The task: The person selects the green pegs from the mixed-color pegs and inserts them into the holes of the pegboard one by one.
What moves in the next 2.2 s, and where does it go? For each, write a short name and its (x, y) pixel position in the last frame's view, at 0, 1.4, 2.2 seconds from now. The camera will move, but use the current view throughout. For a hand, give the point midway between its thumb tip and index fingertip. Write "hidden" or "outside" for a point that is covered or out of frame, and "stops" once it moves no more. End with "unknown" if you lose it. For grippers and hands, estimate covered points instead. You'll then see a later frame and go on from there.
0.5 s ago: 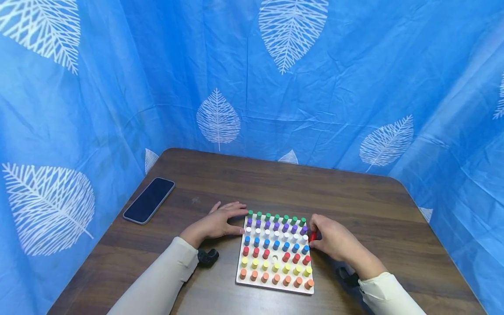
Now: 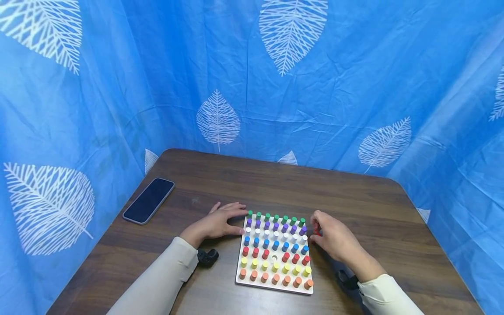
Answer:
red cylindrical peg: (317, 229) (306, 226) (285, 238)
right hand: (314, 235) (309, 227) (285, 238)

